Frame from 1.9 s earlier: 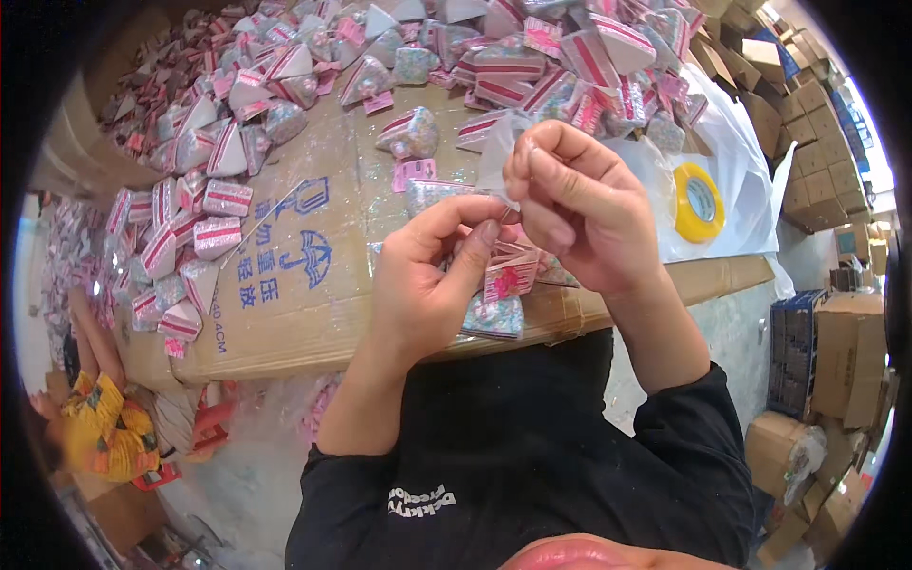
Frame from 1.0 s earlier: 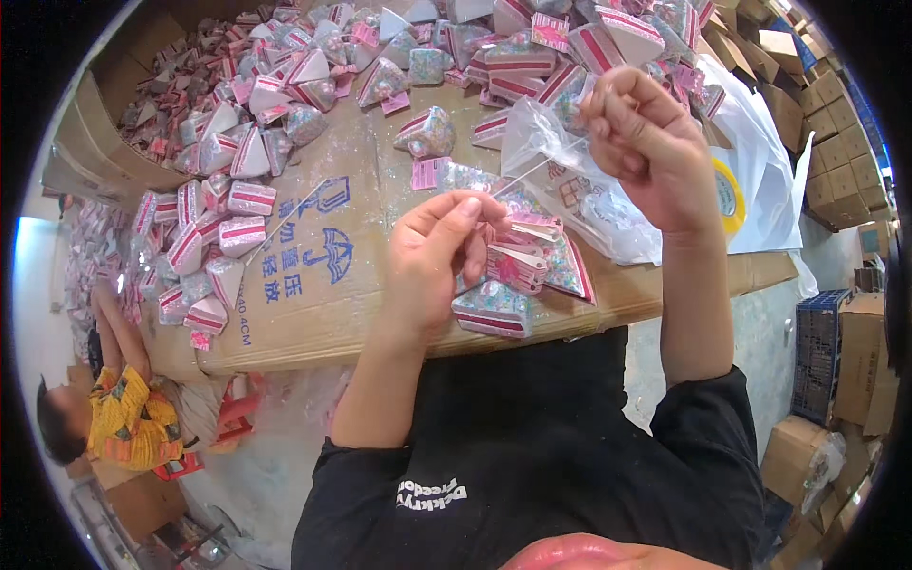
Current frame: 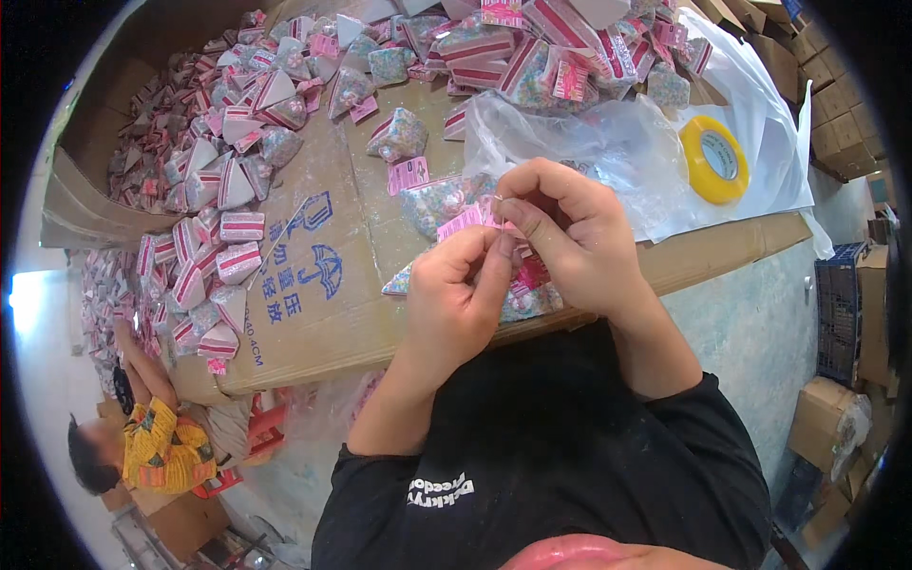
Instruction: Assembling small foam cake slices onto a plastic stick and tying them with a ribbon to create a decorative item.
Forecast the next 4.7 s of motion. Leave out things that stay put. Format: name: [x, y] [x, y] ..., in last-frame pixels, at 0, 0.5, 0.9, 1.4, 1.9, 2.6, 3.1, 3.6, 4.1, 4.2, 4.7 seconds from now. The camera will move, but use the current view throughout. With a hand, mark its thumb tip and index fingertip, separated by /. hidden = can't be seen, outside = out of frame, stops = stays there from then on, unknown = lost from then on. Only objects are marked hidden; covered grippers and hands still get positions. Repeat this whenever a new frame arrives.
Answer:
bunch of tagged foam cake slices: [477, 245] [476, 236] [474, 240] [486, 245] [479, 246] [497, 265] [493, 262] [492, 269] [496, 277] [490, 277] [513, 277]
left hand: [504, 241]/[511, 250] [480, 250]/[502, 264] [477, 251]/[499, 270] [502, 256]/[514, 270] [503, 256]/[505, 275] [485, 257]/[492, 289] [491, 258]/[510, 269] [482, 248]/[486, 229] [484, 250]/[485, 234] [483, 247]/[481, 231] [478, 237]/[475, 241]
right hand: [514, 212]/[507, 200] [521, 251]/[513, 238] [507, 265]/[502, 246] [535, 255]/[527, 247] [521, 260]/[521, 243] [513, 258]/[506, 243] [514, 269]/[523, 254] [521, 244]/[521, 232] [524, 206]/[513, 210] [520, 200]/[505, 206] [472, 66]/[473, 107]

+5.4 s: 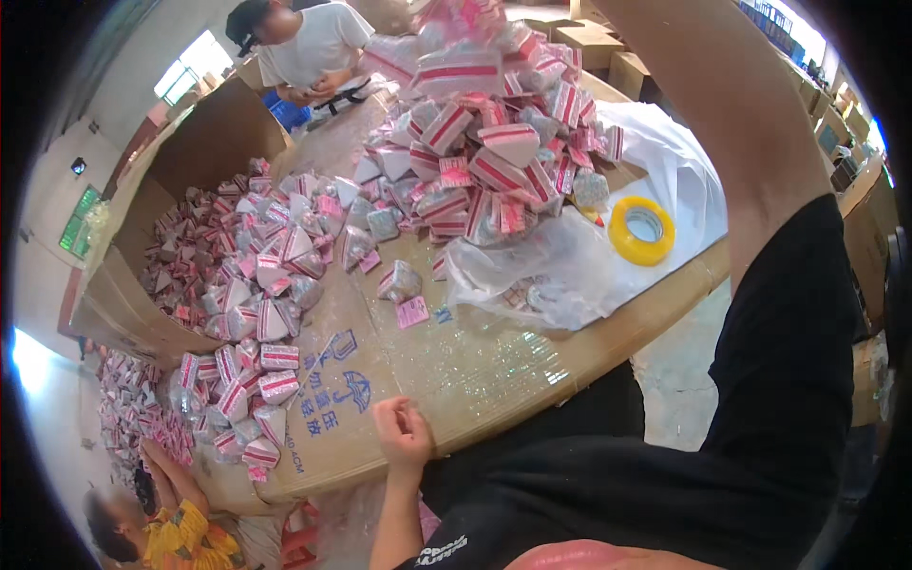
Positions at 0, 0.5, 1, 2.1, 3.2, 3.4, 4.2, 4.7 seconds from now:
bunch of tagged foam cake slices: [449, 50] [462, 52] [440, 69] hidden hidden hidden hidden hidden
long thin white threading stick: [304, 382] [304, 382] [304, 382] [304, 382] [306, 371] [302, 359] [487, 361] [584, 300]
left hand: [410, 412]/[405, 401] [415, 409]/[406, 397] [421, 413]/[417, 402] [323, 417]/[310, 406] [291, 403]/[286, 407] [298, 405]/[293, 411] [461, 343]/[463, 328] [545, 277]/[532, 278]
right hand: outside [424, 26]/[437, 15] [457, 51]/[462, 42] [594, 308]/[592, 302] [558, 307]/[562, 304] [559, 307]/[562, 304] [511, 378]/[503, 374] [605, 327]/[600, 319]

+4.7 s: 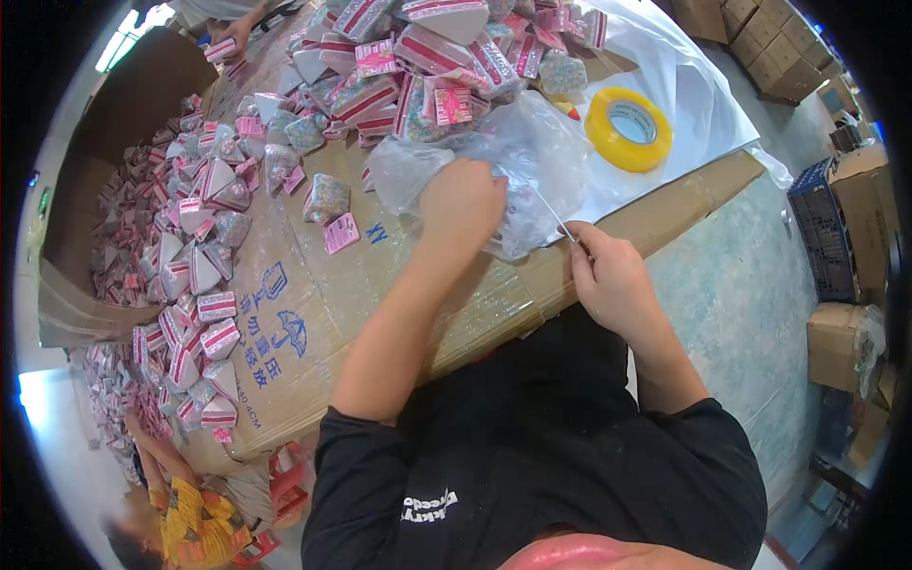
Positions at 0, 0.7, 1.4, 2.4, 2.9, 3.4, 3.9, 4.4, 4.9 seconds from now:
long thin white threading stick: [549, 209] [548, 190] [519, 291] [501, 299] [499, 301] [498, 304] [498, 305] [494, 312] [494, 317]
thin clear plastic string: hidden [488, 175] [424, 221] [413, 264] [410, 260] [416, 262] [429, 262] [421, 268] [428, 270]
translucent plastic bag: [492, 171] [490, 171] [474, 185] stops
left hand: [499, 181]/[483, 183] [477, 182]/[484, 185] [422, 243]/[427, 237] [399, 291]/[397, 288] [408, 279]/[408, 275] [411, 270]/[400, 271] [431, 267]/[428, 257] [419, 276]/[416, 241] [421, 287]/[420, 255]
right hand: [576, 246]/[569, 235] [550, 233]/[551, 227] [533, 282]/[515, 309] [504, 284]/[493, 319] [494, 288]/[490, 324] [488, 293]/[484, 325] [488, 294]/[485, 326] [485, 303]/[485, 341] [488, 313]/[487, 351]

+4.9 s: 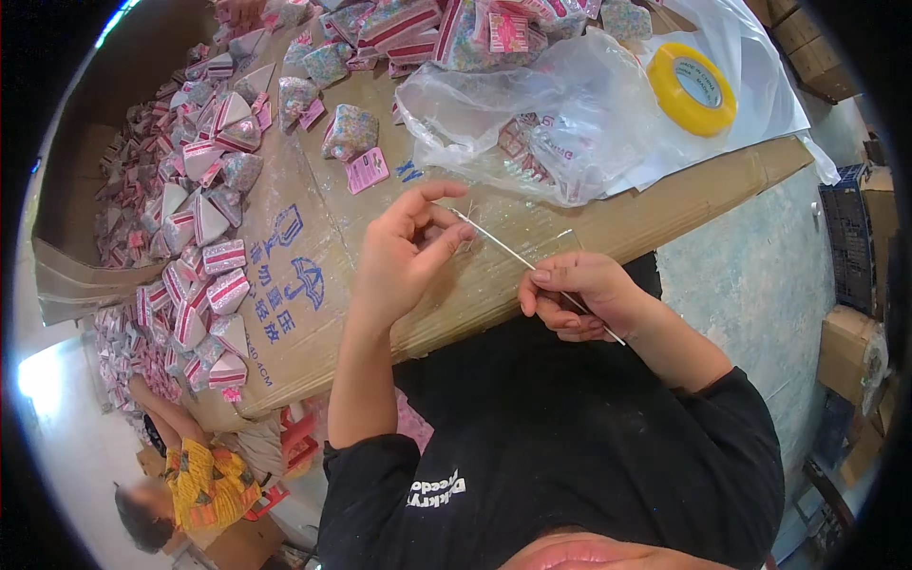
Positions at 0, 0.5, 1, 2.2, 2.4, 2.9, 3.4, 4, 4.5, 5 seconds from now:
long thin white threading stick: [539, 272] [541, 277] [551, 282] [549, 274] [539, 278] [480, 272] [399, 239] [381, 217] [400, 216] [414, 210]
thin clear plastic string: [469, 214] [468, 233] [464, 238] [473, 226] [462, 236] [405, 232] [307, 215] [292, 169] hidden hidden
left hand: [461, 233]/[461, 197] [460, 234]/[463, 202] [456, 238]/[462, 226] [473, 248]/[470, 215] [471, 258]/[479, 236] [456, 268]/[476, 259] [393, 246]/[410, 229] [420, 256]/[443, 239] [435, 249]/[451, 234] [449, 242]/[465, 230]
right hand: [539, 268]/[534, 311] [537, 271]/[534, 316] [544, 277]/[556, 317] [559, 273]/[561, 320] [546, 275]/[547, 323] [488, 286]/[488, 320] [510, 278]/[484, 273] [470, 294]/[456, 290] [470, 290]/[464, 273] [477, 284]/[478, 269]

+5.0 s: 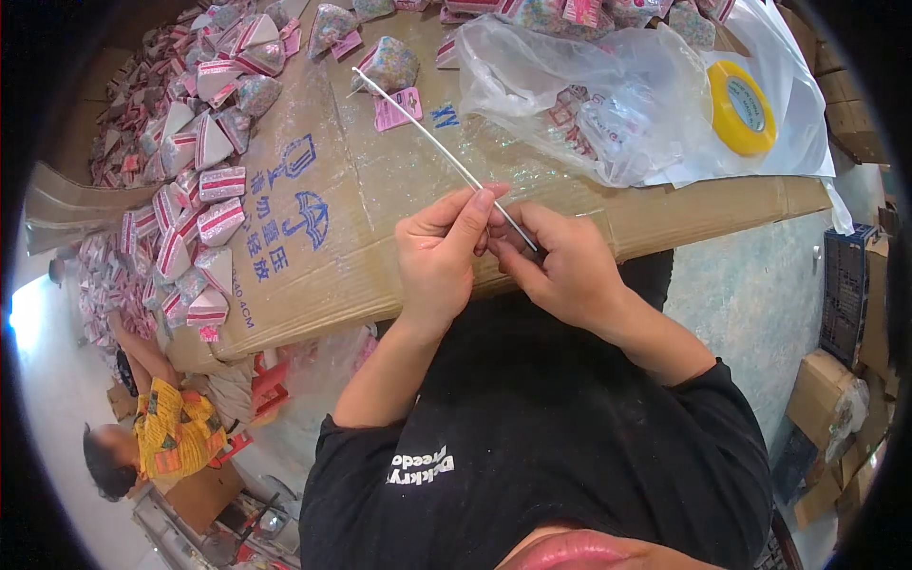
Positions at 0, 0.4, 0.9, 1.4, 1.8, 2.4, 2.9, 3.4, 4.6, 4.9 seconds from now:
long thin white threading stick: [447, 155] [431, 171] [422, 191] [452, 167] [453, 153] [440, 142] [443, 125] [540, 134] [484, 147] [455, 146]
foam cake slice with pink tag: [386, 67] [386, 67] [386, 67] [386, 67] [386, 67] [386, 67] [386, 67] [386, 67] [345, 74] [369, 71]
left hand: [481, 195]/[498, 186] [466, 209]/[480, 199] [463, 216]/[471, 220] [488, 208]/[487, 217] [498, 195]/[504, 200] [497, 191]/[504, 190] [502, 175]/[508, 181] [389, 102]/[376, 106] [243, 48]/[251, 37] [252, 72]/[256, 56]
right hand: [500, 244]/[504, 229] [487, 250]/[493, 242] [499, 268]/[508, 257] [524, 266]/[533, 248] [516, 264]/[532, 235] [507, 235]/[529, 221] [523, 208]/[540, 221] [589, 218]/[588, 232] [566, 230]/[562, 235] [546, 233]/[541, 233]

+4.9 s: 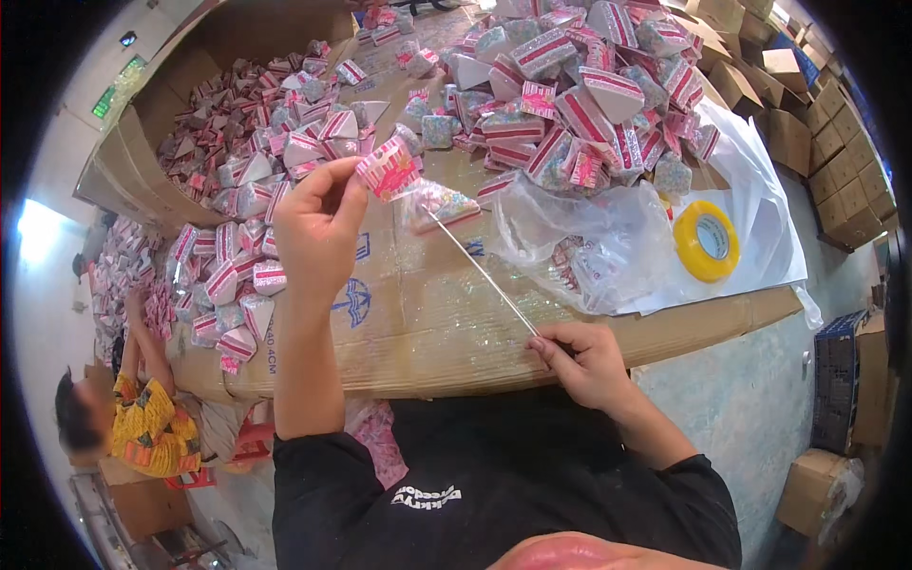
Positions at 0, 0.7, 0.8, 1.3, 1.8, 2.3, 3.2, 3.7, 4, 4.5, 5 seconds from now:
long thin white threading stick: [482, 272] [455, 243] [466, 231] [463, 243] [420, 296] [407, 305] [498, 198] [427, 272] [414, 302] [438, 281] [456, 239]
thin clear plastic string: hidden [405, 182] [415, 160] hidden hidden hidden hidden [364, 207] [370, 210] [381, 215] hidden
foam cake slice with pink tag: [436, 207] [496, 329] [500, 314] [510, 336] [493, 346] [472, 358] [503, 324] [495, 365] [479, 384] [496, 365] [489, 329]
foam cake slice with pink tag: [269, 276] [269, 276] [277, 274] [275, 278] [240, 228] [262, 249] [521, 307] [506, 300] [495, 325] [525, 311] [529, 310]
foam cake slice with pink tag: hidden hidden hidden hidden [271, 287] [275, 290] [278, 292] [234, 233] [279, 203] [269, 214] [564, 262]
foam cake slice with pink tag: [284, 243] [284, 243] [284, 243] [296, 237] [314, 231] [314, 231] [314, 231] hidden hidden hidden [313, 231]
left hand: [359, 179]/[362, 166] [266, 290]/[249, 271] [273, 290]/[257, 259] [272, 286]/[270, 263] [198, 232]/[247, 191] [193, 273]/[288, 209] [290, 299]/[267, 268] [198, 264]/[238, 233] [207, 237]/[290, 208] [196, 256]/[321, 189] [314, 246]/[297, 220]
right hand: [538, 346]/[535, 346] [525, 327]/[517, 329] [531, 321]/[522, 323] [533, 337]/[524, 342] [506, 364]/[494, 365] [492, 380]/[484, 383] [551, 316]/[537, 318] [513, 357]/[504, 358] [509, 373]/[501, 379] [522, 367]/[508, 374] [521, 344]/[510, 350]

